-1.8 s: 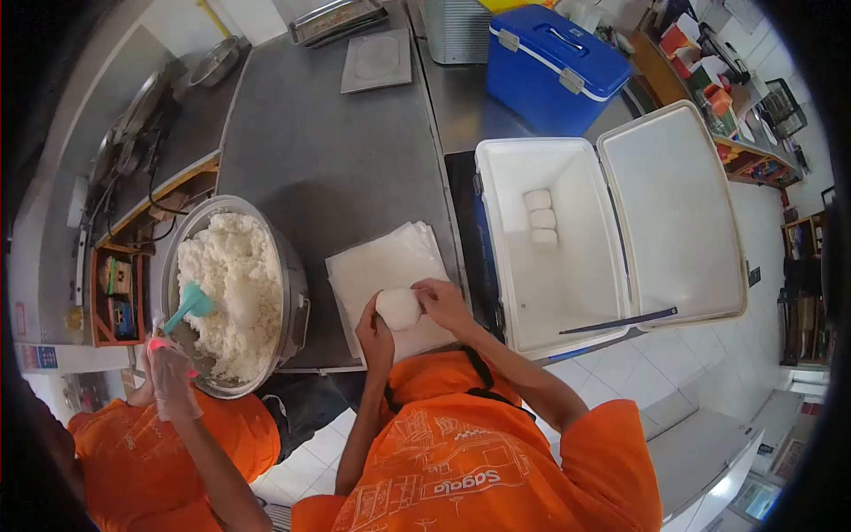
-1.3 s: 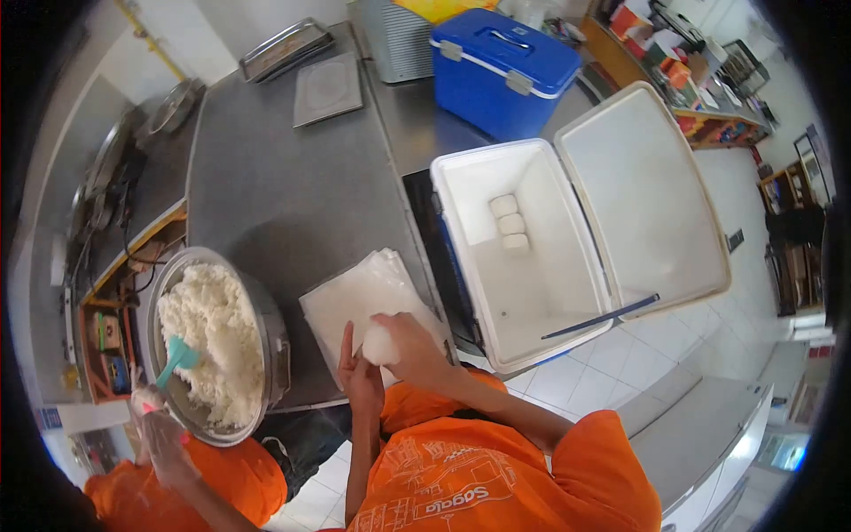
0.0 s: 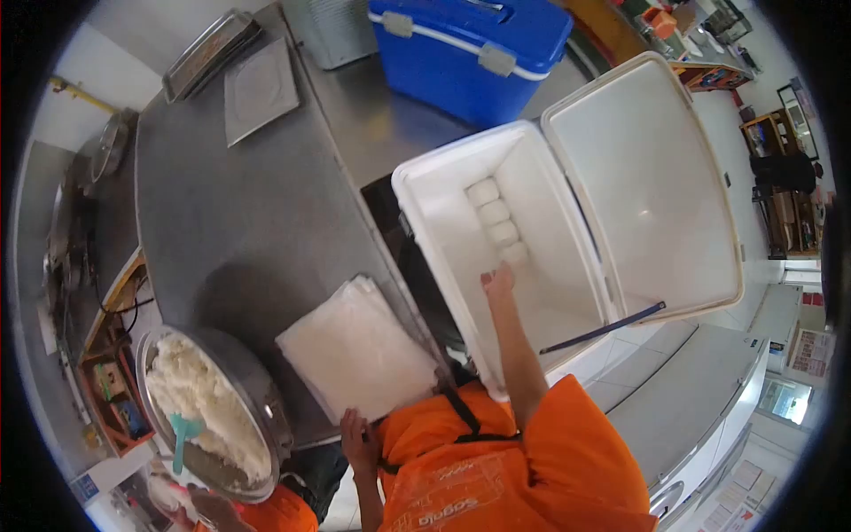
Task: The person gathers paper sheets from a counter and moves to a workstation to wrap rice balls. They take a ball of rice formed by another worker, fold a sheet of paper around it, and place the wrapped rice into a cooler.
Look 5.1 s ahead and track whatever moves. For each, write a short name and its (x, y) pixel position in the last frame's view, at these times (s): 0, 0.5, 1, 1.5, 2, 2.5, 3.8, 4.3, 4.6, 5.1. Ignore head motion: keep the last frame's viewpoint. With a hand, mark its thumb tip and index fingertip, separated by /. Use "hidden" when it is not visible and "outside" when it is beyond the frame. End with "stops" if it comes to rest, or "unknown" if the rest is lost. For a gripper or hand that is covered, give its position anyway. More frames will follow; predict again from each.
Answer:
paper-wrapped rice ball: hidden hidden hidden hidden hidden hidden hidden (343, 353) (343, 353) (355, 368)
left hand: (366, 423)/(363, 417) (354, 425)/(349, 416) (351, 428)/(347, 419) (350, 428)/(347, 421) (350, 428)/(349, 422) (350, 428)/(349, 420) (344, 405)/(330, 398) (384, 398)/(356, 383) (382, 397)/(358, 382) (351, 392)/(350, 383)
right hand: (504, 257)/(496, 260) (405, 402)/(393, 385) (422, 355)/(415, 342) (416, 356)/(414, 347) (421, 348)/(414, 345) (422, 364)/(405, 341) (406, 343)/(411, 339) (371, 333)/(377, 306) (366, 331)/(361, 308) (379, 352)/(364, 349)

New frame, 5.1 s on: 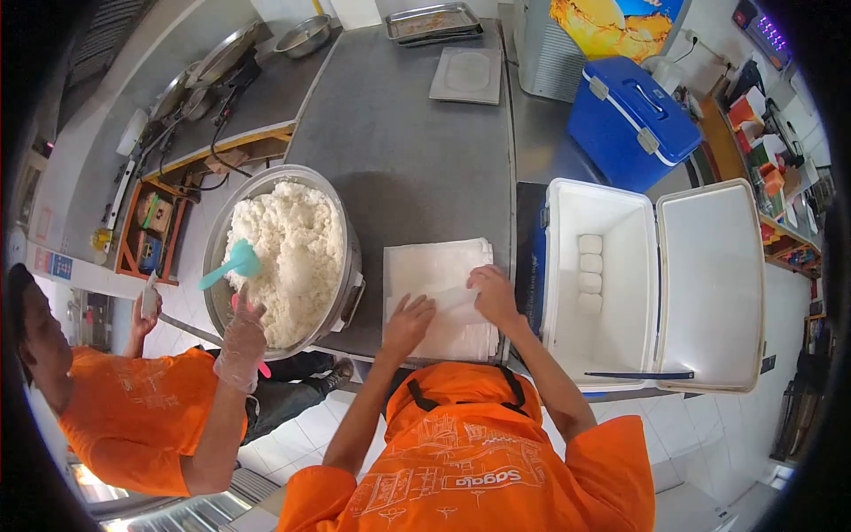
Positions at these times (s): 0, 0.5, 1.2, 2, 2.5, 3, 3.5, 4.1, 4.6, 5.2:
paper-wrapped rice ball: (448, 298) (433, 311) (438, 319) (432, 323) (458, 309) (466, 309) (593, 324) stops
left hand: (429, 316)/(434, 308) (414, 310)/(409, 295) (418, 334)/(415, 312) (424, 332)/(425, 305) (438, 313)/(439, 290) (450, 308)/(460, 297) (459, 331)/(440, 298) (441, 344)/(439, 328) (427, 358)/(430, 336) (427, 350)/(430, 344)
right hand: (476, 295)/(467, 285) (451, 320)/(449, 302) (464, 323)/(456, 314) (452, 317)/(447, 311) (440, 319)/(449, 301) (465, 321)/(466, 293) (597, 308)/(601, 323) (602, 320)/(599, 325) (478, 351)/(471, 328) (474, 349)/(476, 341)

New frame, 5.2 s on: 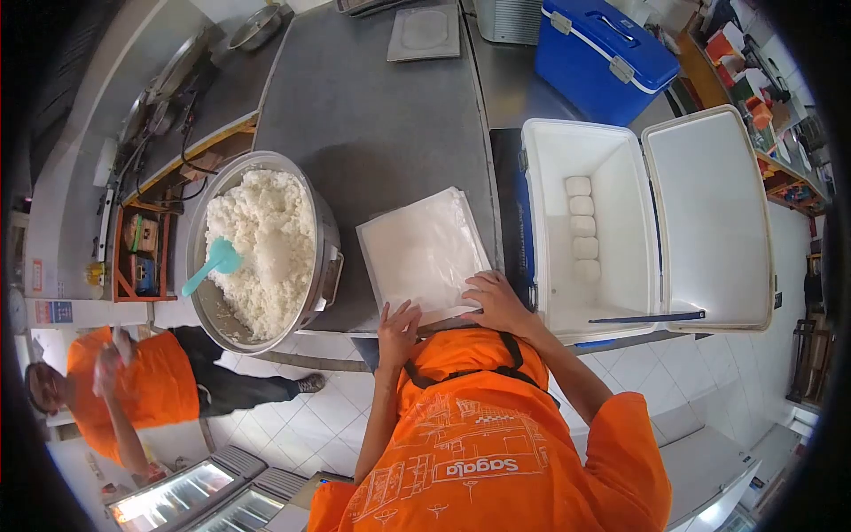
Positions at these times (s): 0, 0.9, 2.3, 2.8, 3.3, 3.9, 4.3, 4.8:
left hand: (418, 316)/(420, 310) (427, 311)/(421, 301) (411, 279)/(399, 279) (410, 278)/(399, 279) (410, 278)/(399, 277) (410, 283)/(402, 282) (406, 286)/(400, 286) (408, 292)/(404, 291)
right hand: (466, 309)/(468, 300) (467, 292)/(469, 290) (449, 273)/(451, 272) (448, 291)/(443, 286) (445, 285)/(445, 276) (465, 267)/(462, 268) (469, 206)/(473, 207) (437, 140)/(449, 132)

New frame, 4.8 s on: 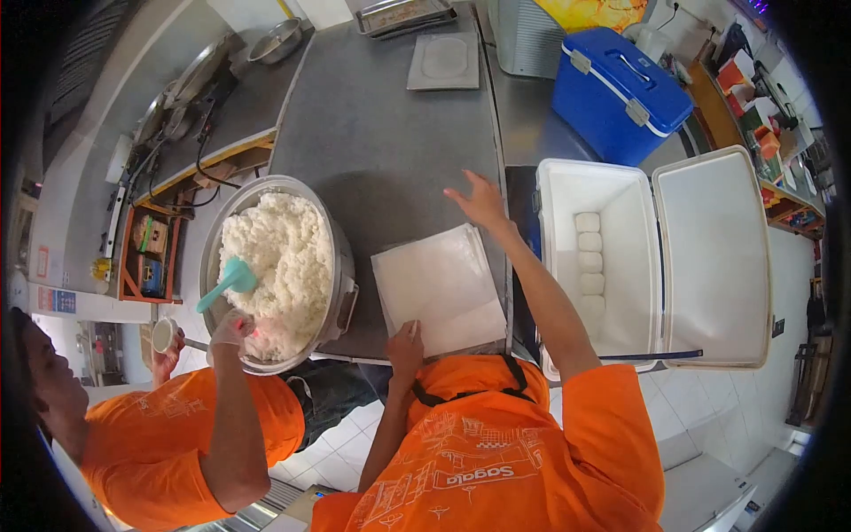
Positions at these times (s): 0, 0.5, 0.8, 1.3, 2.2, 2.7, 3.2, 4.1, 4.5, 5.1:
left hand: (419, 324)/(415, 322) (418, 322)/(415, 322) (417, 325)/(414, 322) (422, 334)/(417, 326) (434, 356)/(428, 342) (435, 358)/(428, 346) (421, 356)/(418, 338) (423, 354)/(416, 334) (422, 358)/(419, 340) (423, 356)/(420, 346)
right hand: (455, 179)/(467, 171) (466, 177)/(481, 151) (478, 179)/(492, 156) (470, 261)/(476, 237) (399, 507)/(401, 506) (422, 478)/(425, 479) (417, 363)/(413, 347) (471, 333)/(475, 330) (473, 337)/(473, 331) (489, 334)/(486, 332)

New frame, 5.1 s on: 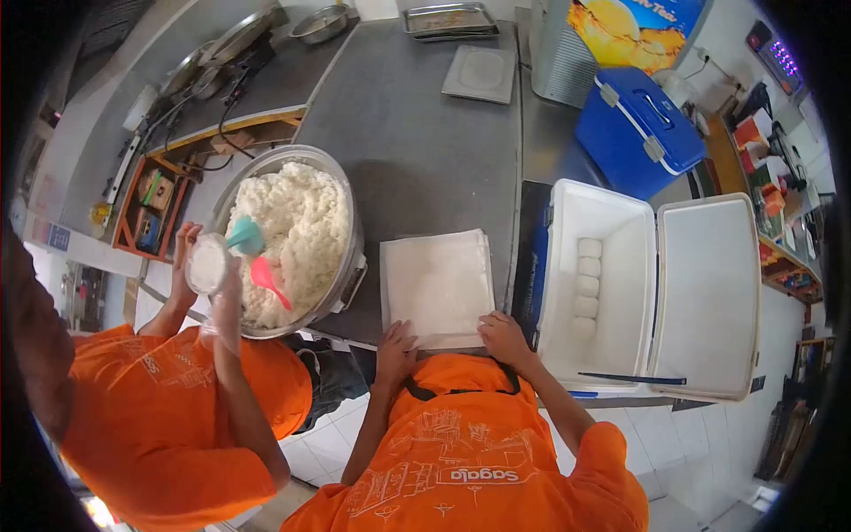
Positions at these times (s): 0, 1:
left hand: (417, 347)/(416, 338) (416, 314)/(409, 302)
right hand: (485, 334)/(483, 332) (495, 292)/(500, 295)

